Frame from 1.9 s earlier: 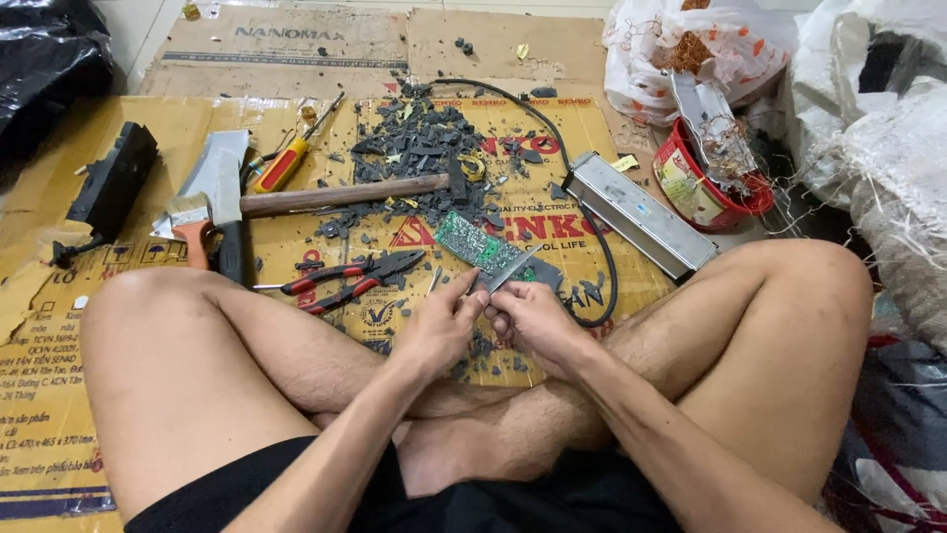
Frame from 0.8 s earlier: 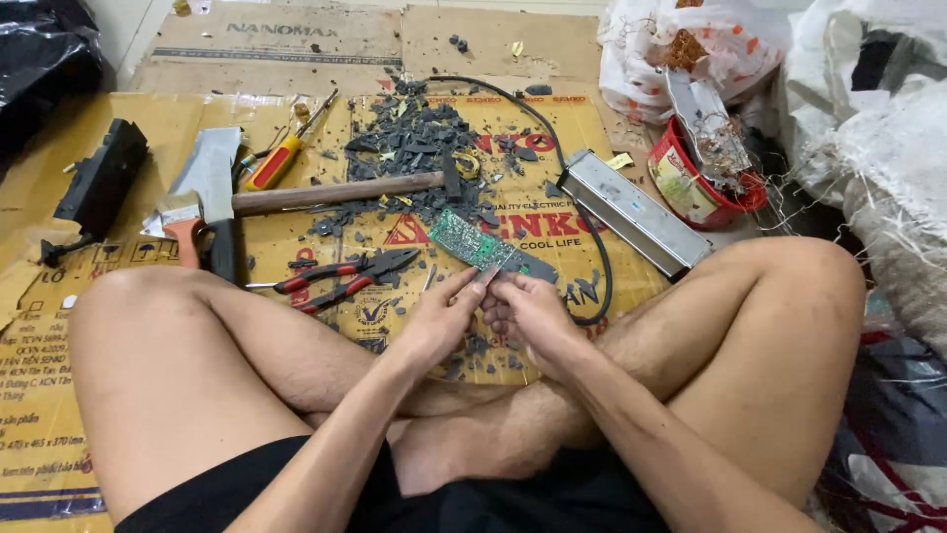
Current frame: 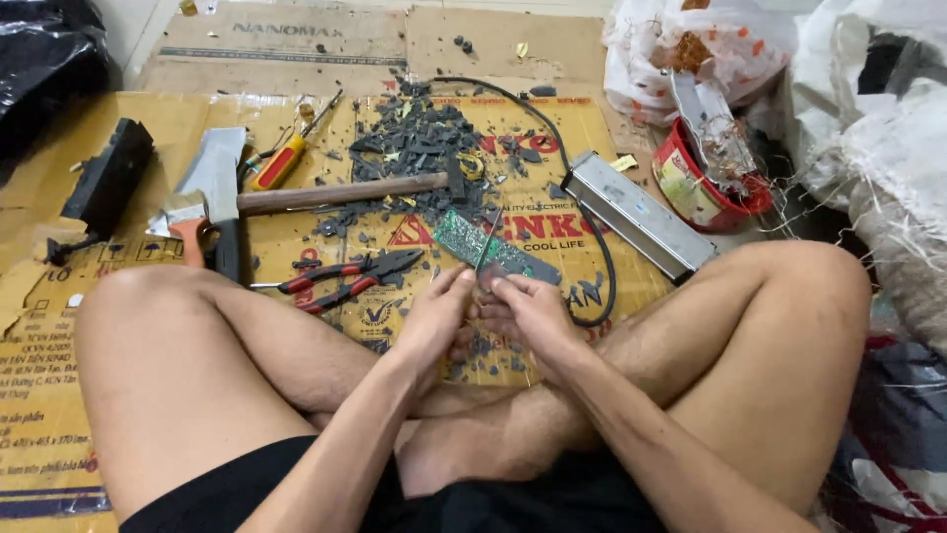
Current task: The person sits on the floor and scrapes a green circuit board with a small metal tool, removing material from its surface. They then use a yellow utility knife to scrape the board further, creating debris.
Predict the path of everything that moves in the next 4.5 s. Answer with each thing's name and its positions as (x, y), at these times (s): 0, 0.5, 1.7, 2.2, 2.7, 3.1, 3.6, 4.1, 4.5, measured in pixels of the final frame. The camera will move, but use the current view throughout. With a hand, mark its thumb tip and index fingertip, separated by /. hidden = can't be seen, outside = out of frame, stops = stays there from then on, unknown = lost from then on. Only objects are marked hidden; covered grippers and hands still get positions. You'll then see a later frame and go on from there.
yellow utility knife: (475, 275) (481, 285) (483, 284) (486, 283) (477, 280) (480, 282) (486, 288) stops
left hand: (466, 272)/(463, 267) (478, 292)/(478, 281) (471, 287)/(476, 278) (484, 289)/(488, 278) (476, 296)/(485, 292) (485, 290)/(478, 273) (488, 298)/(484, 283) (491, 307)/(491, 294) (486, 301)/(479, 289)
right hand: (492, 280)/(485, 283) (490, 285)/(489, 293) (498, 281)/(496, 291) (501, 280)/(499, 288) (513, 281)/(508, 282) (499, 289)/(498, 285) (495, 286)/(500, 277) (501, 301)/(509, 286) (499, 298)/(507, 284)

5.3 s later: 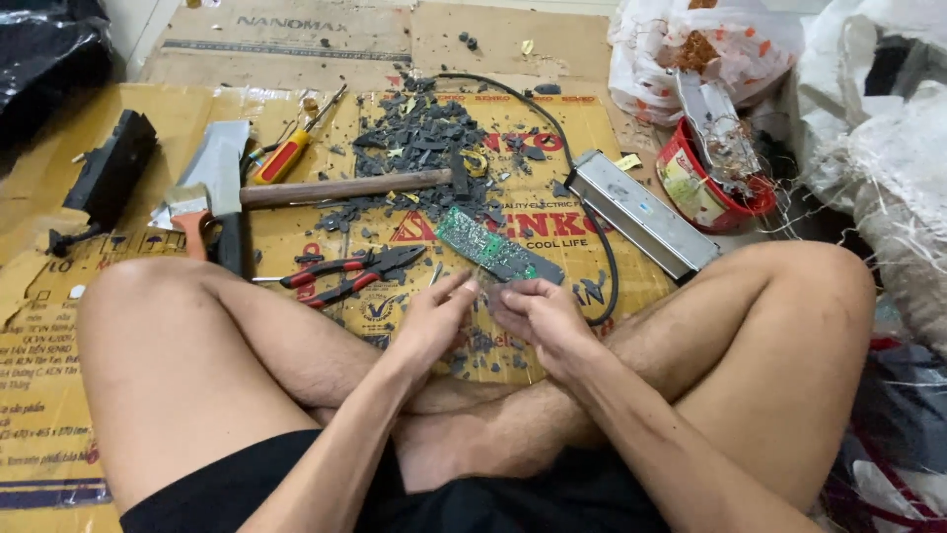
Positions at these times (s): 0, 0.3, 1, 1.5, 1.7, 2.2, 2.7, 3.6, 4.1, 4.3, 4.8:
green circuit board: (484, 244) (484, 244) (484, 244) (484, 244) (484, 244) (484, 244) (484, 244) (495, 249) (506, 245) stops
yellow utility knife: (473, 280) (488, 288) (494, 294) (491, 293) (491, 295) (446, 282) (440, 260) (343, 339) (359, 347) stops
left hand: (468, 286)/(464, 274) (480, 294)/(490, 311) (493, 308)/(494, 326) (493, 300)/(483, 295) (491, 306)/(493, 305) (442, 287)/(456, 300) (428, 268)/(443, 281) (429, 302)/(428, 307) (453, 299)/(439, 309) stops
right hand: (503, 295)/(506, 287) (488, 305)/(492, 294) (495, 306)/(489, 304) (504, 298)/(500, 296) (497, 303)/(493, 299) (506, 294)/(502, 292) (535, 254)/(534, 264) (496, 288)/(498, 298) stops

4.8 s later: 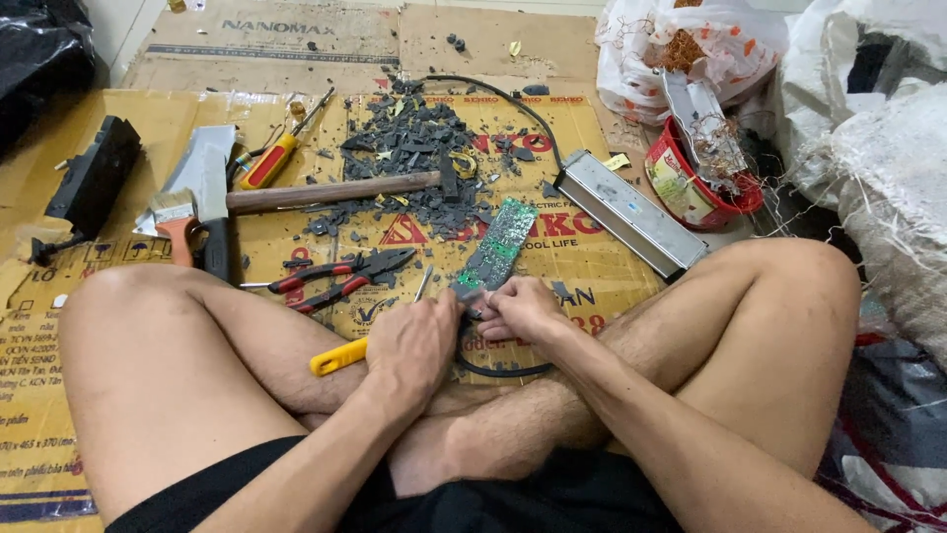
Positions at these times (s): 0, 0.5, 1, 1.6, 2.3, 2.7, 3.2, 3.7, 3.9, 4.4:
left hand: (450, 307)/(438, 311) (433, 308)/(435, 309) (426, 306)/(429, 300) (429, 311)/(432, 298) (433, 328)/(440, 322) (442, 314)/(439, 319) (434, 314)/(436, 315) (432, 305)/(427, 308) (425, 314)/(430, 312) (423, 315)/(430, 315)

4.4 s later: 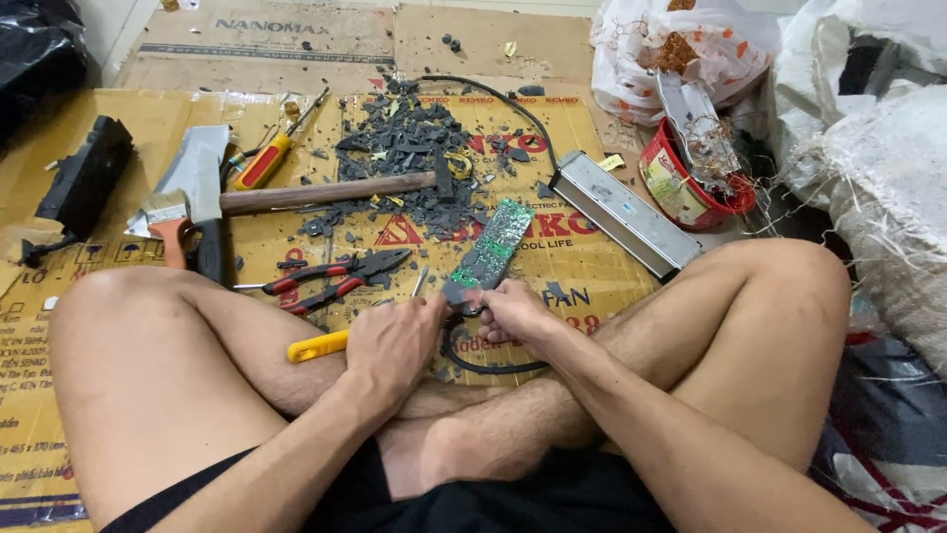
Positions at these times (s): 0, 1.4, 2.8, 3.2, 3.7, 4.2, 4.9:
yellow utility knife: (336, 342) (335, 339) (336, 342) (344, 333) (348, 334) (355, 324) (352, 332)
left hand: (416, 317)/(424, 316) (416, 307)/(420, 302) (423, 292)/(423, 290) (441, 296)/(430, 292) (435, 297)/(430, 306) (437, 301)/(438, 302) (438, 303)/(437, 306)
right hand: (482, 297)/(485, 307) (482, 297)/(485, 308) (473, 292)/(479, 297) (477, 298)/(477, 309) (470, 303)/(479, 325) stops

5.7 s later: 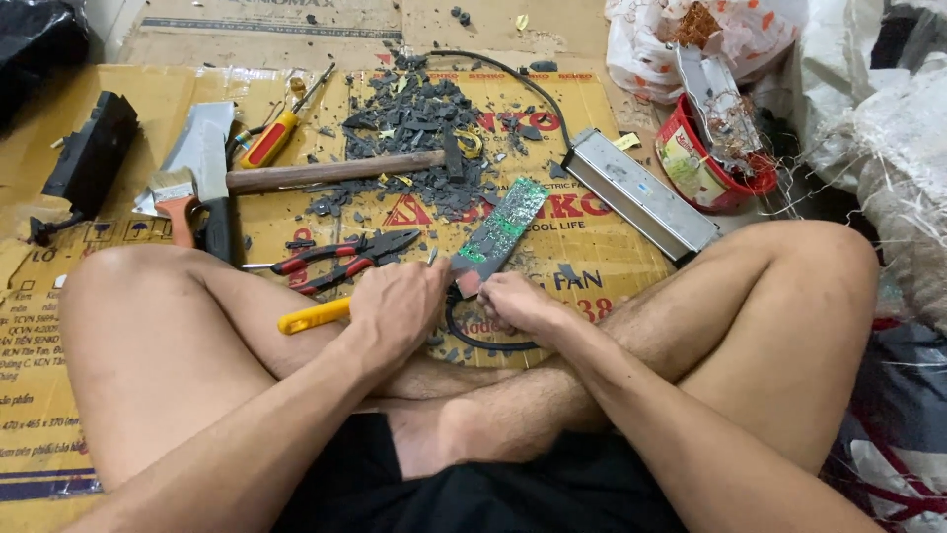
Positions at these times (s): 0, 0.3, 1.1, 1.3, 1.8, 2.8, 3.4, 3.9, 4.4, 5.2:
yellow utility knife: (334, 311) (342, 307) (397, 346) (465, 245) (400, 354) (484, 236) (488, 240) (421, 351) (457, 274) (377, 365)
left hand: (425, 288)/(429, 279) (426, 278)/(433, 275) (480, 245)/(473, 243) (482, 262)/(473, 264) (476, 242)/(480, 268) (499, 252)/(508, 257) (502, 251)/(507, 242) (476, 246)/(495, 261) (464, 278)/(462, 296) (479, 282)/(468, 296)
right hand: (484, 290)/(483, 306) (482, 289)/(480, 303) (497, 248)/(490, 262) (496, 252)/(488, 258) (508, 235)/(499, 259) (499, 284)/(503, 264) (502, 280)/(511, 268) (498, 278)/(509, 270) (498, 275)/(499, 285) (487, 288)/(486, 299)

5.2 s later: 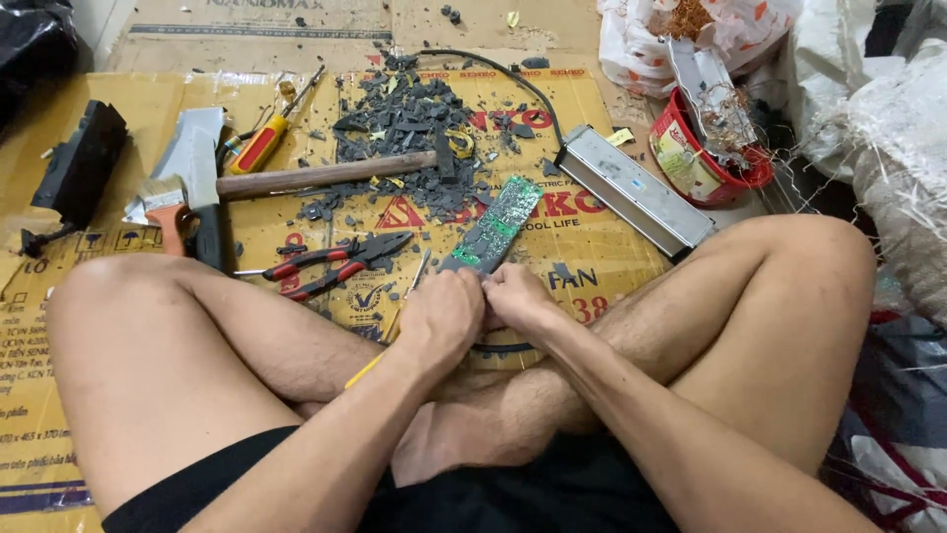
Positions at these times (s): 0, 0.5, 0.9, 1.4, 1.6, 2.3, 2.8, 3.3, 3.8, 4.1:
yellow utility knife: (370, 369) (380, 360) (376, 364) (373, 366) (372, 367) (363, 351) (365, 343) (369, 352) (341, 347) (339, 350)
left hand: (471, 284)/(460, 298) (474, 279)/(459, 292) (468, 284)/(450, 295) (481, 293)/(461, 305) (480, 287)/(456, 303) (456, 280)/(452, 298) (462, 277)/(461, 301) (460, 283)/(456, 284) (437, 281)/(433, 294) (441, 277)/(435, 292)

